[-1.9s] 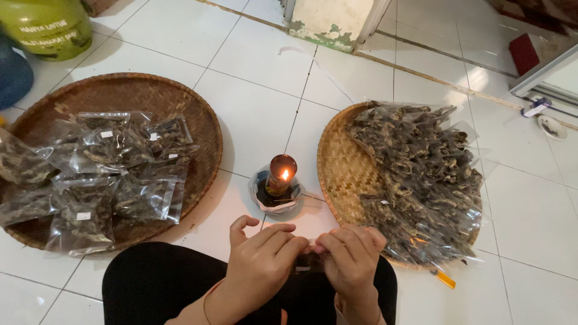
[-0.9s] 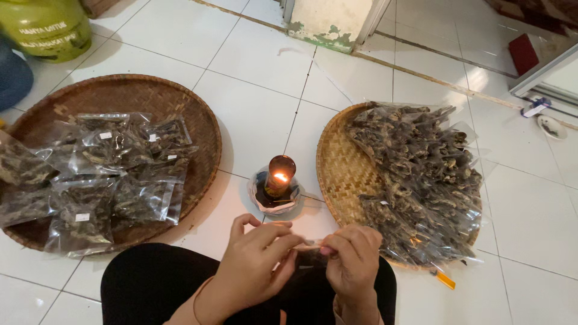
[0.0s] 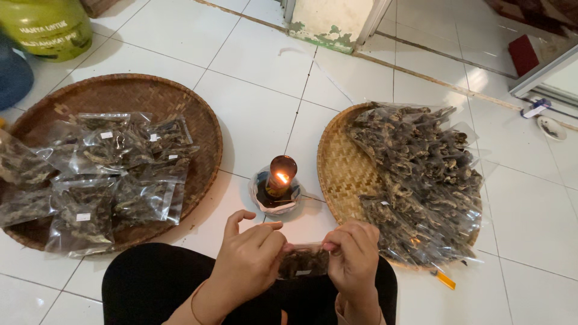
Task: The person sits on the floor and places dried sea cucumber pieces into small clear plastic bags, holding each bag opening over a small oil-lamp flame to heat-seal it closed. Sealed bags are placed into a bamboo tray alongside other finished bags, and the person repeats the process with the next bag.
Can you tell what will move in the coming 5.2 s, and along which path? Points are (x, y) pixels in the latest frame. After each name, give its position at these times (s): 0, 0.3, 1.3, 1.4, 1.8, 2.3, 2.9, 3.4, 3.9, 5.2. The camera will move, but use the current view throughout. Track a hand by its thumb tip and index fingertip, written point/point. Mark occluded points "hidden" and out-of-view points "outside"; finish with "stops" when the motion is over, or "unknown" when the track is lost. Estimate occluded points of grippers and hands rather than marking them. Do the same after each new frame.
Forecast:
clear bag of dried sea cucumber: (303, 263) (307, 255) (282, 235) (280, 232) (279, 229) (280, 226) (282, 224) (285, 221) (287, 219) (292, 217)
left hand: (291, 251)/(285, 240) (302, 252)/(305, 243) (268, 201)/(267, 203) (265, 199)/(265, 201) (263, 199)/(263, 201) (266, 197)/(266, 202) (267, 194)/(268, 198) (271, 192)/(272, 196) (273, 191)/(273, 194) (271, 193)/(272, 191)
right hand: (326, 239)/(328, 240) (318, 242)/(319, 241) (291, 195)/(287, 195) (289, 194)/(285, 194) (285, 191)/(281, 195) (287, 190)/(284, 194) (288, 187)/(285, 193) (293, 186)/(289, 191) (297, 185)/(293, 187) (307, 183)/(304, 184)

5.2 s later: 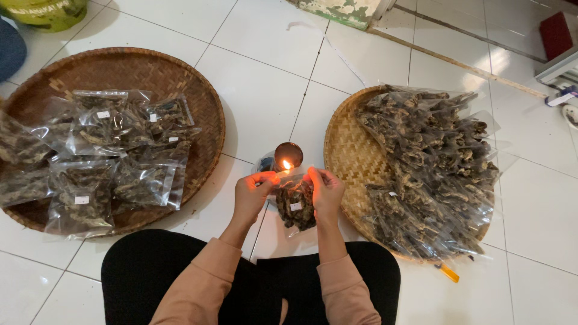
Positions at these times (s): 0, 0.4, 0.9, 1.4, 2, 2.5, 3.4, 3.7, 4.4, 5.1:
clear bag of dried sea cucumber: (296, 204) (299, 204) (301, 202) (303, 201) (309, 200) (313, 200) (317, 198) (317, 198) (310, 198) (293, 200)
left hand: (275, 180)/(277, 177) (275, 179)/(281, 178) (274, 178)/(281, 177) (275, 177)/(279, 176) (280, 176)/(282, 176) (284, 174)/(286, 174) (289, 172)/(291, 171) (287, 173)/(291, 171) (279, 175)/(282, 173) (262, 179)/(262, 176)
right hand: (313, 170)/(310, 170) (316, 170)/(314, 171) (319, 169)/(316, 170) (322, 168)/(319, 169) (329, 168)/(326, 170) (334, 167)/(330, 170) (340, 166)/(336, 169) (339, 166)/(336, 168) (332, 166)/(328, 168) (313, 167)/(310, 168)

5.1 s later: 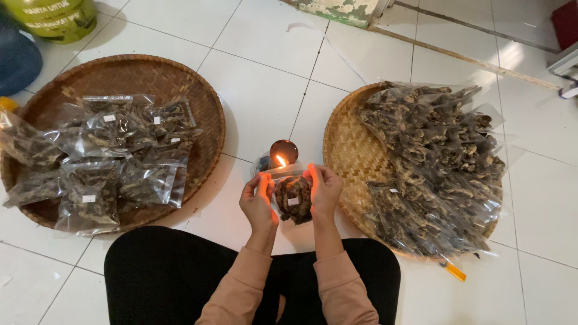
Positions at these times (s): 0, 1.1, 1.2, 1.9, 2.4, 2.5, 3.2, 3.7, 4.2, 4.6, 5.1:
clear bag of dried sea cucumber: (294, 198) (286, 201) (291, 199) (310, 196) (304, 195) (301, 196) (291, 199) (309, 195) (302, 195) (287, 199) (267, 208)
left hand: (263, 177)/(263, 174) (254, 181)/(256, 179) (260, 178)/(262, 177) (281, 170)/(286, 172) (276, 171)/(279, 170) (272, 172)/(274, 172) (259, 177)/(262, 177) (283, 168)/(286, 170) (272, 173)/(274, 172) (253, 180)/(256, 180) (231, 190)/(234, 190)
right hand: (313, 165)/(311, 166) (303, 167)/(300, 168) (309, 167)/(307, 167) (333, 164)/(328, 167) (327, 163)/(323, 166) (322, 164)/(319, 166) (309, 165)/(307, 167) (333, 163)/(328, 165) (321, 162)/(318, 166) (303, 164)/(300, 165) (284, 175)/(280, 177)

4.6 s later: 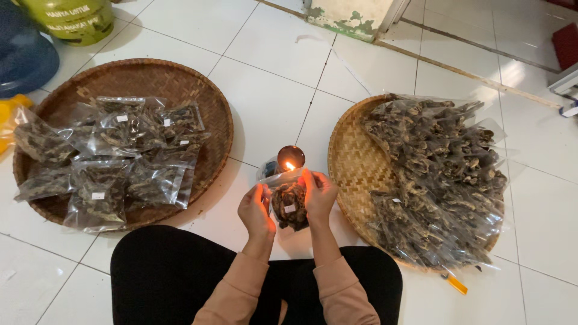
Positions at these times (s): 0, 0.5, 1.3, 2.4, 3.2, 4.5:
clear bag of dried sea cucumber: (290, 205) (270, 213) (292, 242) (279, 230) (282, 230) (151, 148)
left hand: (257, 185)/(260, 185) (236, 194)/(239, 194) (285, 229)/(283, 227) (246, 218)/(247, 216) (266, 217)/(264, 212) (248, 180)/(225, 163)
right hand: (307, 171)/(304, 172) (288, 182)/(284, 183) (291, 231)/(294, 224) (348, 218)/(348, 205) (311, 212)/(307, 207) (396, 235)/(413, 216)

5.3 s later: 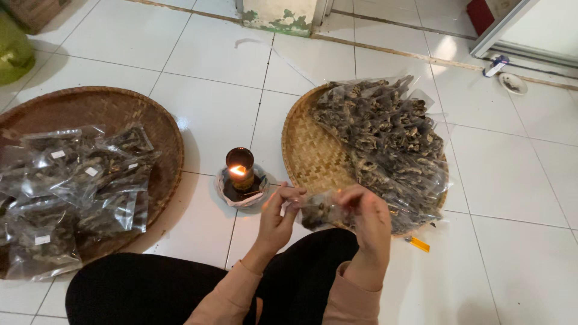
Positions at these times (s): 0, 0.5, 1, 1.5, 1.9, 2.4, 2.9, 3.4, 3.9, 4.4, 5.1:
clear bag of dried sea cucumber: (323, 212) (315, 253) (302, 266) (288, 292) (282, 287) (287, 288) (257, 288) (241, 240) (238, 221) (239, 238) (254, 289)
left hand: (297, 202)/(295, 201) (309, 211)/(308, 188) (306, 219)/(309, 199) (273, 239)/(290, 218) (268, 239)/(277, 237) (285, 277)/(265, 227) (248, 229)/(244, 226) (224, 210)/(236, 201) (233, 211)/(232, 190) (228, 231)/(226, 224) (247, 280)/(255, 256)
right hand: (367, 195)/(344, 203) (313, 202)/(308, 198) (296, 222)/(301, 219) (319, 234)/(309, 239) (324, 234)/(313, 237) (342, 219)/(327, 226) (311, 222)/(306, 216) (300, 192)/(297, 188) (282, 201)/(281, 190) (289, 226)/(284, 216) (278, 264)/(268, 255)

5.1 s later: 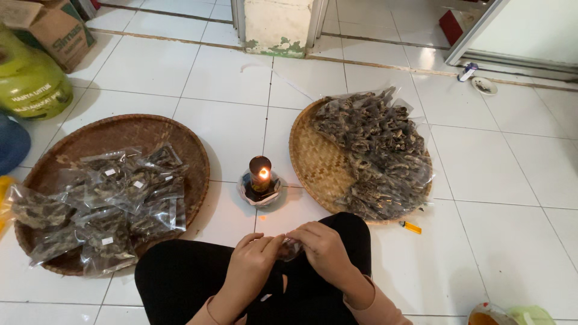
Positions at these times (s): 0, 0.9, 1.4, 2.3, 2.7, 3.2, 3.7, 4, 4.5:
clear bag of dried sea cucumber: (289, 249) (288, 248) (293, 253) (287, 280) (290, 278) (297, 271) (304, 240) (296, 265) (280, 274)
left hand: (278, 253)/(282, 235) (263, 251)/(263, 244) (271, 251)/(273, 238) (273, 283)/(270, 268) (274, 278)/(271, 270) (277, 274)/(273, 266) (278, 259)/(270, 231) (279, 259)/(284, 249) (273, 255)/(271, 251)
right hand: (299, 241)/(291, 234) (304, 236)/(300, 231) (309, 235)/(305, 232) (301, 274)/(296, 264) (313, 258)/(310, 253) (319, 245)/(318, 245) (327, 235)/(323, 233) (305, 232)/(305, 233) (287, 244)/(289, 241)

